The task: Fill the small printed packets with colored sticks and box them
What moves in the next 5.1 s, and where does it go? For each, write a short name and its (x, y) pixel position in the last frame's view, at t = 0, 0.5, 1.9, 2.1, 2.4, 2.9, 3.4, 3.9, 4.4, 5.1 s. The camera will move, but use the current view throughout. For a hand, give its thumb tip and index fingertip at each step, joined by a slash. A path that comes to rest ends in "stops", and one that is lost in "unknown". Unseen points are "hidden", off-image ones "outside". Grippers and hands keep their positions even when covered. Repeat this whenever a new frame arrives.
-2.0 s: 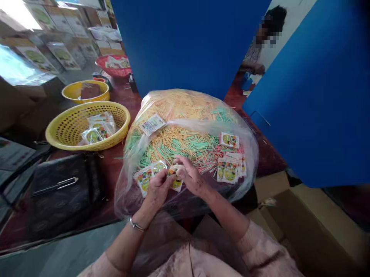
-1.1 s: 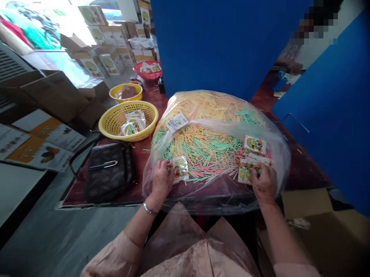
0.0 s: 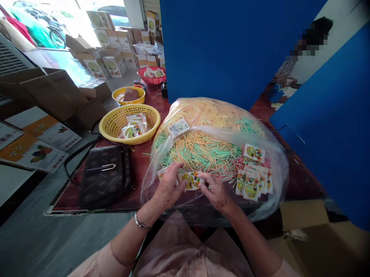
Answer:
small printed packet: (191, 181) (197, 187) (203, 180) (201, 181) (200, 182) (200, 178) (197, 174) (199, 172) (251, 185) (251, 185)
bunch of colored sticks: hidden hidden (225, 150) (218, 155) (212, 159) (208, 162) hidden hidden hidden hidden
left hand: (186, 181)/(185, 168) (196, 183)/(195, 185) (199, 174)/(199, 181) (197, 175)/(197, 180) (197, 175)/(196, 180) (197, 173)/(195, 174) (195, 170)/(193, 169) (196, 169)/(193, 169) (224, 192)/(224, 189) (239, 187)/(238, 177)
right hand: (201, 184)/(198, 177) (225, 158)/(220, 154) (223, 148)/(219, 149) (218, 152)/(213, 153) (211, 157)/(206, 157) (205, 163)/(203, 164) (204, 159)/(197, 154) (207, 159)/(207, 151) (253, 182)/(249, 179) (256, 180)/(266, 174)

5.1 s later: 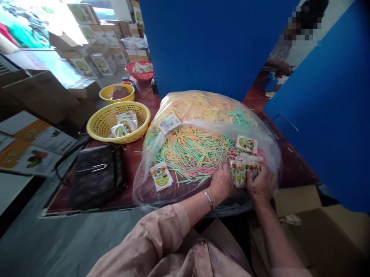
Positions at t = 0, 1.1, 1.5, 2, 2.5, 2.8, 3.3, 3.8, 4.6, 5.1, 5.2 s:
small printed packet: (161, 175) (163, 174) (164, 175) (164, 174) (167, 173) (166, 173) (171, 171) (182, 174) (181, 176) (178, 173) (179, 173)
bunch of colored sticks: hidden hidden hidden (195, 142) (194, 146) (195, 146) (192, 144) (191, 150) (186, 156) hidden hidden
left hand: (231, 178)/(230, 169) (160, 173)/(155, 171) (159, 173)/(155, 171) (157, 169)/(159, 171) (164, 170)/(167, 167) (158, 167)/(162, 167) (167, 165)/(167, 168) (178, 167)/(180, 170) (180, 168)/(179, 171) (177, 169)/(175, 171) (176, 170)/(174, 172)
right hand: (248, 170)/(258, 163) (185, 146)/(187, 147) (190, 146)/(189, 147) (192, 143)/(190, 143) (192, 145)/(190, 144) (192, 145)/(191, 147) (191, 144)/(189, 145) (190, 149)/(187, 150) (185, 158)/(182, 157) (182, 165)/(176, 160) (190, 154)/(185, 150)

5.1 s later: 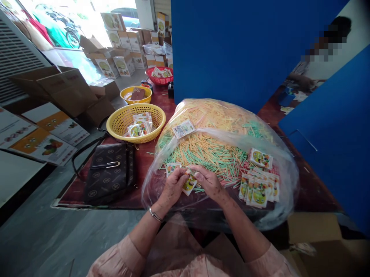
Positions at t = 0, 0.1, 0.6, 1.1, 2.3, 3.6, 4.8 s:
small printed packet: (190, 181) (191, 181) (189, 178) (187, 174) (196, 182) (250, 191) (250, 191)
small printed packet: (173, 170) (173, 170) (173, 170) (173, 170) (173, 170) (175, 177) (179, 177)
left hand: (189, 176)/(187, 177) (189, 177)/(186, 179) (187, 174)/(187, 175) (184, 172)/(184, 173) (194, 175)/(191, 177) (172, 175)/(166, 171) (177, 173)/(177, 172)
right hand: (196, 173)/(190, 167) (204, 163)/(199, 158) (204, 144)/(201, 145) (196, 145)/(194, 146) (199, 166)/(197, 163) (215, 164)/(210, 162) (206, 152)/(203, 152)

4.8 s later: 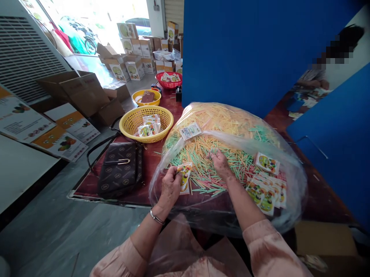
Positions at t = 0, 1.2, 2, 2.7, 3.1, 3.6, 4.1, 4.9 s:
small printed packet: (185, 176) (201, 183) (204, 184) (245, 190) stops
bunch of colored sticks: (213, 155) (211, 163) hidden hidden hidden hidden hidden hidden
left hand: (183, 172)/(183, 172) (199, 178)/(198, 181) (200, 180)/(197, 181) (179, 178)/(174, 175) (178, 178)/(177, 176) (175, 175)/(177, 175) (174, 174)/(176, 173) (178, 172)/(178, 175)
right hand: (211, 153)/(208, 154) (210, 164)/(208, 164) (214, 178)/(209, 169) (245, 173)/(245, 168) (209, 166)/(208, 165) (203, 163)/(206, 166) (196, 159)/(197, 157) (205, 153)/(200, 154)

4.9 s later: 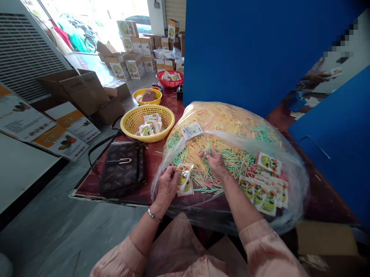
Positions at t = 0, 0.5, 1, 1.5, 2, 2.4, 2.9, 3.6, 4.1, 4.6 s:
small printed packet: (184, 177) (194, 179) (193, 177) (201, 179) (198, 180) (199, 181) (201, 171) (241, 183) (243, 185) (243, 185)
bunch of colored sticks: (208, 152) (210, 153) (211, 155) (212, 156) (210, 160) (206, 164) hidden hidden hidden hidden
left hand: (180, 172)/(180, 174) (190, 175)/(188, 177) (190, 174)/(191, 177) (199, 177)/(197, 182) (200, 177)/(198, 181) (200, 177)/(198, 179) (200, 169)/(198, 169) (176, 172)/(175, 171) (177, 175)/(178, 173) (178, 173)/(178, 173)
right hand: (207, 153)/(202, 154) (207, 155)/(206, 157) (208, 154)/(206, 156) (211, 157)/(208, 157) (209, 163)/(206, 163) (205, 167)/(203, 164) (206, 162)/(202, 152) (243, 176)/(242, 169) (211, 165)/(207, 163) unknown

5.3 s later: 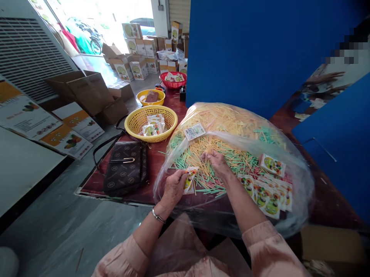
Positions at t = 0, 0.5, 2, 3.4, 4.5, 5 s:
small printed packet: (190, 178) (199, 181) (202, 178) (203, 181) (245, 187) (245, 187)
bunch of orange sticks: (208, 155) (221, 151) (205, 160) hidden hidden hidden
left hand: (188, 175)/(188, 178) (197, 177)/(196, 183) (201, 172)/(200, 172) (201, 176)/(199, 179) (182, 180)/(177, 177) (182, 177)/(178, 175)
right hand: (206, 153)/(203, 155) (218, 151)/(217, 151) (204, 162)/(201, 154) (218, 164)/(215, 160) (220, 170)/(214, 169) (206, 167)/(214, 167)

